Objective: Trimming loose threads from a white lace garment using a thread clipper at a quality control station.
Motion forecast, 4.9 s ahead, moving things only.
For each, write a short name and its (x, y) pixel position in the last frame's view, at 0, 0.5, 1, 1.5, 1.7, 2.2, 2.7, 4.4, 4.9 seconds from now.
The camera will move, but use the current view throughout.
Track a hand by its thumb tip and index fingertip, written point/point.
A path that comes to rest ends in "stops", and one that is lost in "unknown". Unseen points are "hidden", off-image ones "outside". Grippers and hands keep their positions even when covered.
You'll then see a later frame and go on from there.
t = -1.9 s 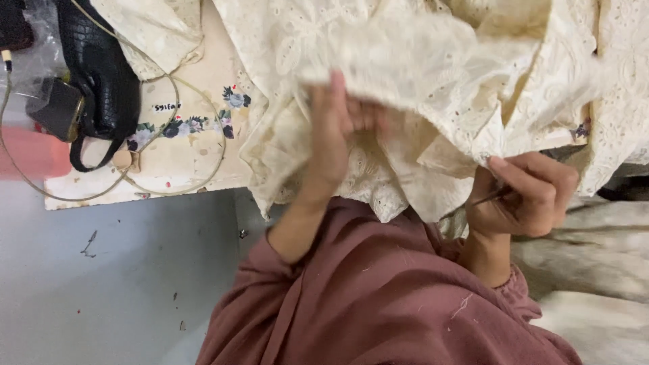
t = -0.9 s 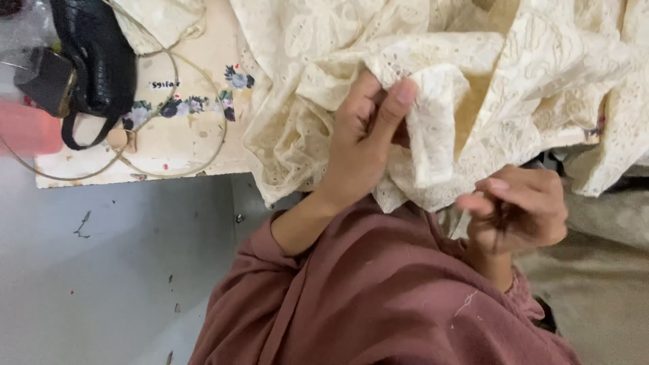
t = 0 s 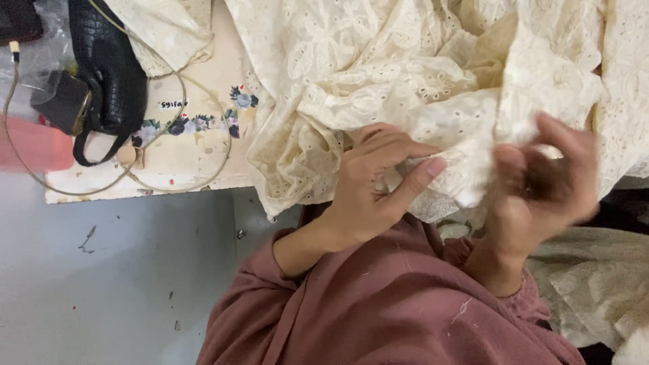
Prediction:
cream lace garment: (416, 91) (419, 97) (417, 95) (413, 95) (411, 94) (415, 84) (312, 118) (386, 136) (359, 112)
black thread clipper: (537, 182) (522, 201) (481, 181) (474, 183) (473, 184) (454, 176) (509, 112) (639, 144) (608, 119)
left hand: (441, 166)/(443, 160) (441, 179)/(446, 171) (441, 176)/(440, 176) (440, 176)/(442, 171) (439, 175)/(442, 173) (379, 132)/(383, 137) (45, 66)/(103, 42) (260, 165)/(251, 113) unknown
right hand: (493, 150)/(509, 143) (477, 179)/(481, 172) (464, 190)/(488, 175) (463, 189)/(487, 179) (463, 187)/(484, 184) (416, 175)/(434, 160) (464, 99)/(451, 37) (580, 136)/(586, 127) unknown

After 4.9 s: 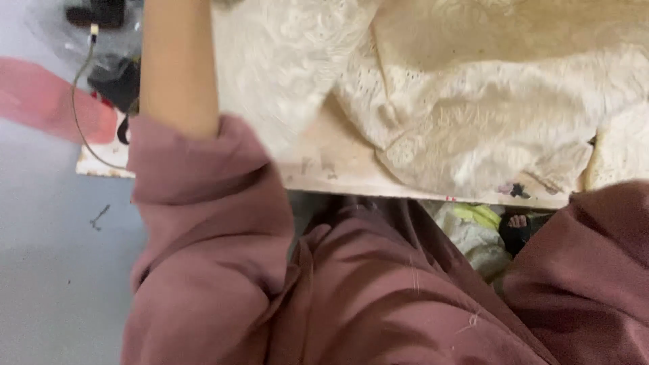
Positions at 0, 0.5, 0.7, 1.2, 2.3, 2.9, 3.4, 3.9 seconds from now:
cream lace garment: (395, 144) (374, 117) (373, 111) (346, 108) (368, 131) (372, 120) (382, 118) (374, 118)
black thread clipper: (605, 188) (575, 154) (395, 122) (394, 143) (466, 185) (439, 201) (434, 186) (412, 169)

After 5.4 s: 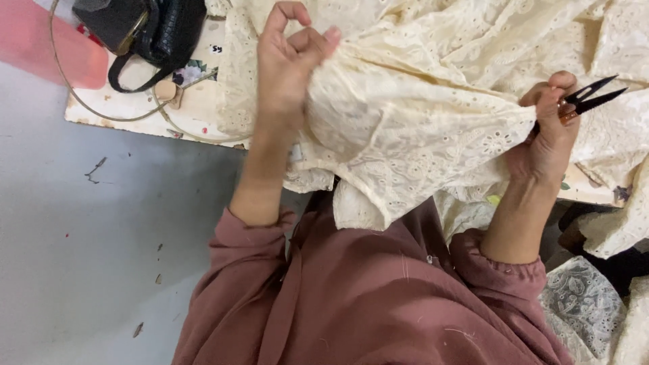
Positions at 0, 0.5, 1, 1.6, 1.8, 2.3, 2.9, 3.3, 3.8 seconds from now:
cream lace garment: (411, 106) (382, 86) (404, 93) (434, 103) (441, 106) (446, 87) (433, 76) (424, 70) (422, 99)
black thread clipper: (586, 99) (437, 107) (494, 106) (589, 104) (590, 113) (523, 157) (510, 90) (458, 104) (557, 90)
left hand: (335, 45)/(313, 43) (332, 50)/(313, 34) (371, 110)/(327, 37) (370, 59)/(356, 31) (422, 102)/(448, 100) (448, 117)/(446, 113) (429, 125)/(463, 85) (420, 131)/(460, 78) (310, 62)/outside
right hand: (548, 89)/(552, 86) (446, 116)/(429, 99) unknown

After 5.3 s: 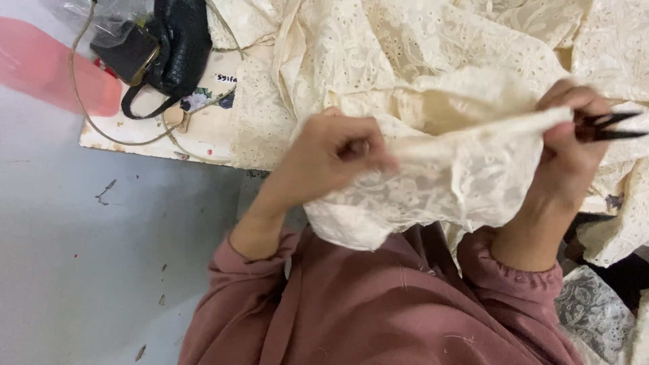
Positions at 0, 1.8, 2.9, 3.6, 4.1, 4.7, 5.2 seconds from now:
cream lace garment: (421, 122) (400, 115) (382, 133) (401, 128) (393, 126) (394, 116) (410, 113)
black thread clipper: (605, 127) hidden hidden (585, 206) (627, 217) (578, 165) (481, 174)
left hand: (371, 152)/(353, 143) (241, 121)/(286, 138) (348, 169)/(326, 203) (273, 84)/(270, 138) (254, 97)/(266, 127) (122, 134)/(155, 144) (378, 99)/(385, 115)
right hand: (557, 120)/(554, 113) (624, 153)/(624, 152) unknown

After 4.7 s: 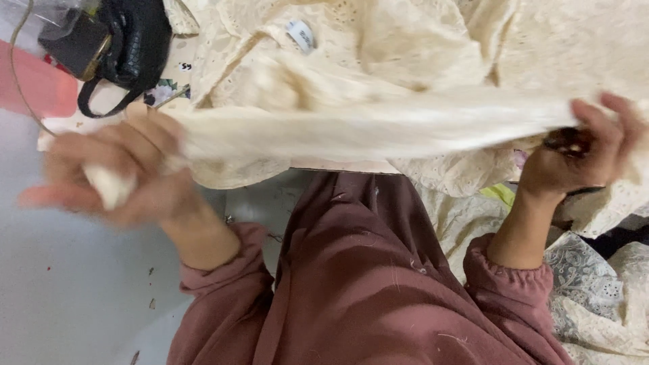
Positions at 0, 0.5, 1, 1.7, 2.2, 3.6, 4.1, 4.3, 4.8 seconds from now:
cream lace garment: (370, 101) (390, 97) (362, 102) (386, 93) (390, 101) (398, 98) (410, 111) (429, 110) (424, 98)
black thread clipper: (568, 142) (468, 157) (560, 198) (593, 238) (618, 213) (623, 201) outside outside outside
left hand: (63, 141)/(105, 149) (350, 84)/(362, 100) (236, 63)/(229, 29) (519, 156)/(555, 138) (473, 132)/(468, 132) (488, 191)/(476, 198) (401, 143)/(379, 143) (341, 103)/(348, 113) (422, 126)/(409, 131)
right hand: (578, 104)/(575, 105) (457, 145)/(456, 137) (530, 208)/(529, 190) (565, 234)/(537, 201) (565, 192)/(575, 186) (552, 218)/outside outside unknown

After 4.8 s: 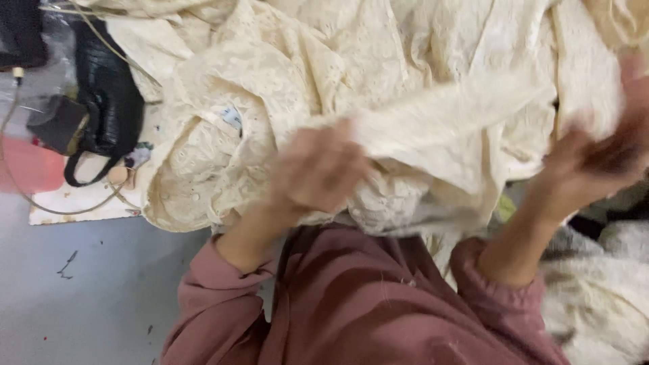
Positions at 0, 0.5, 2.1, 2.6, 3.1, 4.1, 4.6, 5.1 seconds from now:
cream lace garment: (350, 117) (335, 144) (332, 139) (343, 141) (344, 131) (334, 128) (320, 131) (325, 136)
black thread clipper: (608, 157) (502, 156) hidden hidden outside (593, 178) (575, 211) (626, 195)
left hand: (354, 141)/(345, 146) (293, 137)/(303, 142) (467, 192)/(493, 126) (526, 216)/(553, 212) (501, 176)/(556, 148) (487, 180)/(509, 116) (429, 183)/(427, 198) (441, 185)/(456, 185)
right hand: (587, 117)/(611, 113) (481, 127)/(476, 129) unknown

